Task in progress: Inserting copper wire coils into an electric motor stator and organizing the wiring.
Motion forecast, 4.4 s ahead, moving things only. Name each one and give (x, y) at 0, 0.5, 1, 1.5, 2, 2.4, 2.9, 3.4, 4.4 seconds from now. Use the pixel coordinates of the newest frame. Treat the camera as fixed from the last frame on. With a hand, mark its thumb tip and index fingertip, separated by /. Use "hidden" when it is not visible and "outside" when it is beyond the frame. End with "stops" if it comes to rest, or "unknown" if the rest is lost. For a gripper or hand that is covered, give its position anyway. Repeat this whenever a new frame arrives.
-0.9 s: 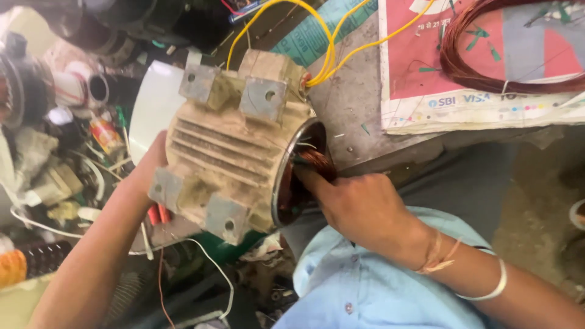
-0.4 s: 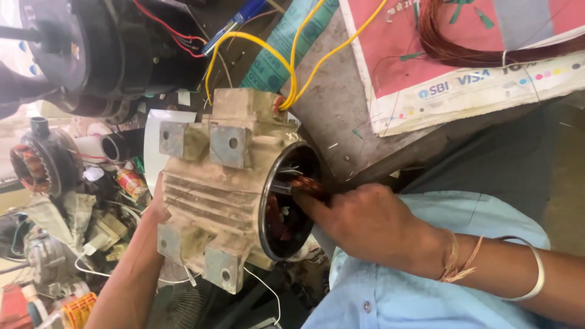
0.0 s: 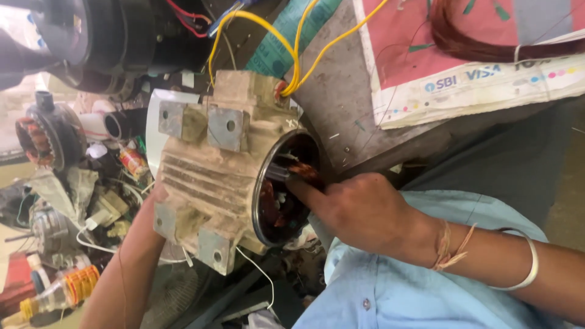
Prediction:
beige finned motor stator housing: (230, 172) (233, 177) (233, 179) (234, 181) (232, 179) (231, 170) (234, 180) (229, 167) (272, 147)
left hand: (198, 161)/(206, 151) (196, 156)/(204, 144) (172, 158)/(190, 156) (185, 161)/(196, 153) (207, 167)/(210, 157) (197, 189)/(200, 174) (213, 182)/(214, 158) (225, 170)/(229, 139) (217, 156)/(213, 141)
right hand: (327, 207)/(292, 175) (323, 207)/(294, 175) (323, 209)/(296, 190) (325, 211)/(294, 185) (303, 211)/(296, 185) (322, 192)/(296, 176) (321, 200)/(301, 184) (303, 205)/(290, 182) (346, 182)/(354, 171)

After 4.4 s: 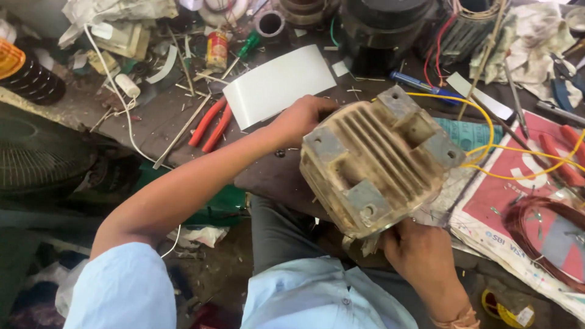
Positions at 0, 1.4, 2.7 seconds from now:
beige finned motor stator housing: (377, 164) (397, 163) (397, 158)
left hand: (341, 127)/(343, 116) (314, 144)/(329, 138) (325, 138)/(331, 135)
right hand: (386, 231)/(397, 230) (398, 229)/(403, 232) (402, 224)/(412, 225)

